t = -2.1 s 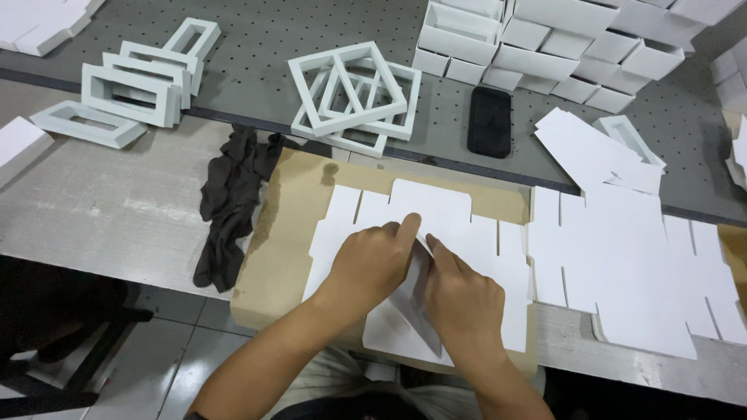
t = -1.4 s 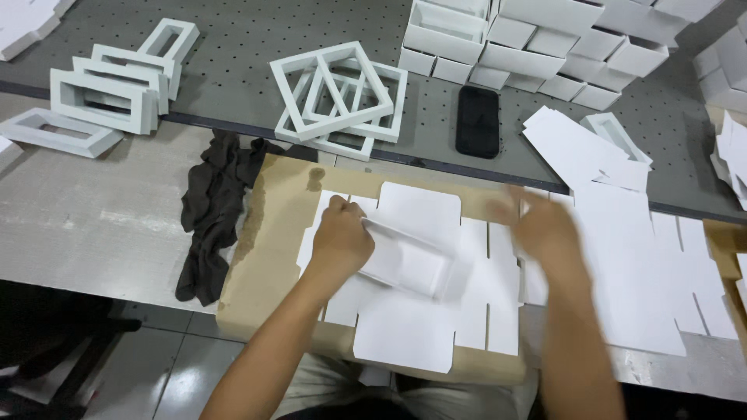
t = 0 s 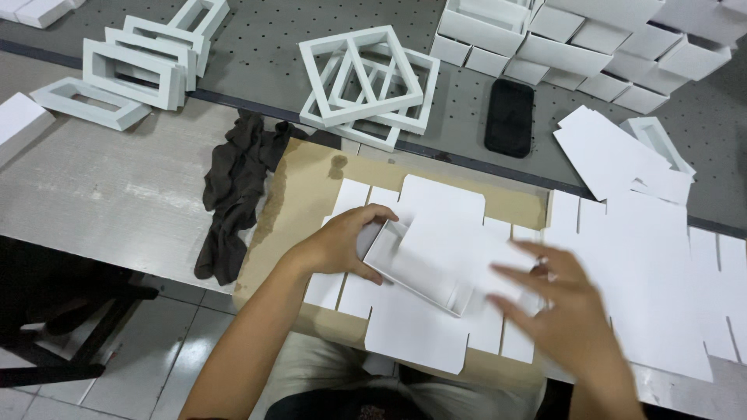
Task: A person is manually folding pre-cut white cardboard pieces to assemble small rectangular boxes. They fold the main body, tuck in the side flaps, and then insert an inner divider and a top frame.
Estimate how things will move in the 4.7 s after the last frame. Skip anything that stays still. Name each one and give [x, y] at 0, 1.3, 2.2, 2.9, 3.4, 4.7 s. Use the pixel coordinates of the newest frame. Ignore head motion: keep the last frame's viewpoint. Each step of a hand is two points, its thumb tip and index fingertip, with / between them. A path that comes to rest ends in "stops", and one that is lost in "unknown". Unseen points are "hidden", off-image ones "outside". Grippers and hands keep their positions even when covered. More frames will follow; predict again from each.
white rectangular cardboard insert: [449, 255] [420, 268] [421, 269] [435, 269] [438, 263] [431, 273]
pale rectangular foam frame: [658, 145] [658, 145] [658, 145] [659, 146] [703, 132] [432, 267]
right hand: [493, 303]/[491, 268] [421, 314]/[436, 284] [421, 318]/[444, 294] [697, 180]/[675, 173] [716, 168]/[730, 164] [467, 309]/[450, 290]

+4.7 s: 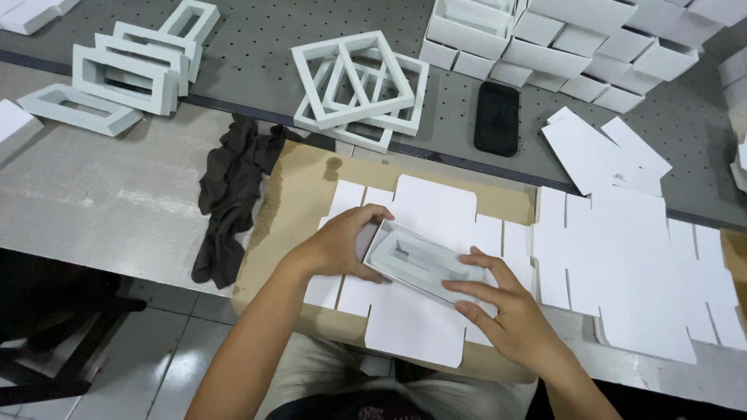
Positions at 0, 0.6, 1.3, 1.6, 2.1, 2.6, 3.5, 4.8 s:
small open white cardboard box: [425, 266] [421, 266] [421, 264] [416, 263] [418, 263] [418, 261] [430, 269] outside
pale rectangular foam frame: [427, 262] [425, 265] [421, 260] [419, 260] [419, 262] [419, 262] [432, 271] outside
left hand: [381, 285]/[391, 221] [382, 285]/[391, 221] [382, 286]/[392, 222] [381, 285]/[392, 221] [380, 247]/[391, 223] [390, 236]/[395, 225] [393, 302]/[391, 225] [473, 26]/[462, 12]
right hand: [461, 304]/[444, 287] [457, 307]/[457, 282] [448, 308]/[435, 284] [444, 302]/[432, 283] [444, 299]/[438, 269] [437, 295]/[428, 273] [456, 315]/[491, 235] [456, 252]/[454, 223]

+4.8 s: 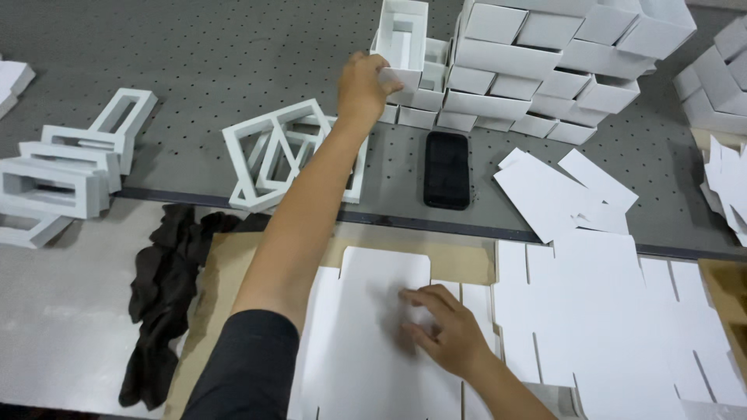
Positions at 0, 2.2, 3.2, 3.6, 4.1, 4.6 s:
small open white cardboard box: [400, 49] [395, 111] stops
pale rectangular foam frame: [402, 45] [422, 60] stops
right hand: [409, 326]/[403, 295] [420, 317]/[413, 308] outside/[386, 401] outside/[395, 400] outside/[399, 413] [403, 396]/[404, 349]

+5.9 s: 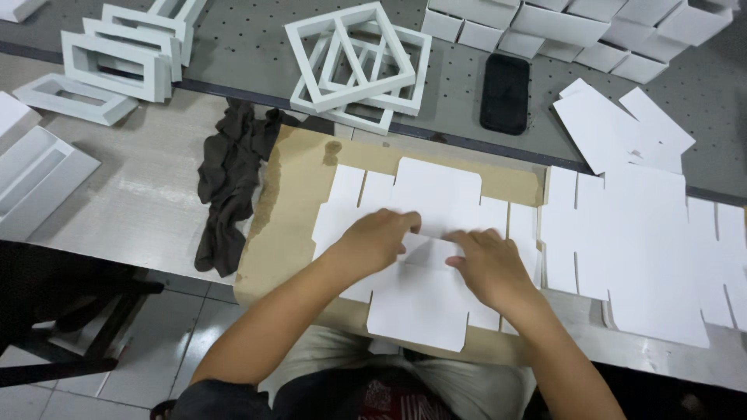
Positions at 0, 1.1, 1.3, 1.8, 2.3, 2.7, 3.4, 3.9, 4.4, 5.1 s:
flat white die-cut box blank: [428, 243] [428, 241] [426, 243] [427, 244] [421, 257] [421, 219] [429, 220] [430, 211] stops
left hand: [393, 253]/[417, 231] [424, 275]/[432, 232] [429, 280]/[433, 237] [414, 271]/[429, 231] [288, 287]/[296, 255] [396, 293]/[401, 287] [403, 280]/[425, 255] [422, 271]/[424, 245] [424, 275]/[430, 247] [424, 288]/[430, 265]
right hand: [448, 260]/[448, 241] [437, 270]/[440, 238] [437, 270]/[440, 238] [433, 263]/[439, 236] [467, 304]/[459, 309] [423, 332]/[423, 298] [438, 289]/[459, 272] [472, 276]/[492, 238] [444, 280]/[435, 263] [444, 289]/[441, 263]

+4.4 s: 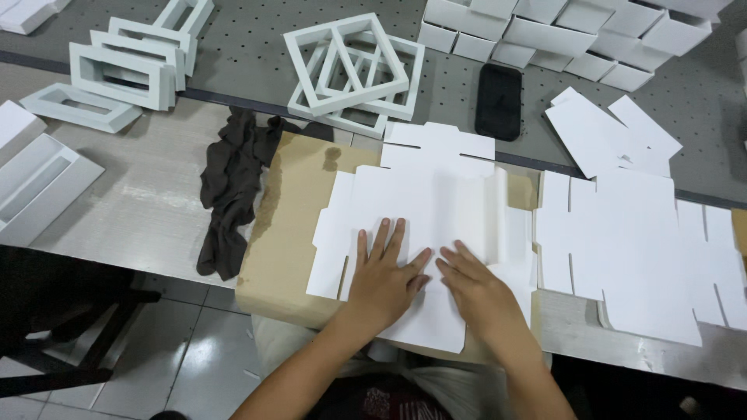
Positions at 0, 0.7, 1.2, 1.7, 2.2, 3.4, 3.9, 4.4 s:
flat white die-cut box blank: [432, 217] [432, 218] [433, 213] [435, 208] [434, 211] [435, 242] stops
left hand: [426, 278]/[431, 250] [425, 291]/[431, 269] [427, 239]/[441, 223] [448, 244]/[454, 220] [450, 249]/[453, 218] [400, 303]/[413, 286] [391, 287]/[416, 262] [412, 292]/[409, 267]
right hand: [446, 283]/[436, 266] [445, 292]/[442, 266] [452, 244]/[459, 228] [445, 243]/[457, 212] [447, 244]/[457, 213] [434, 343]/[433, 289] [453, 294]/[455, 274] [446, 302]/[448, 267]

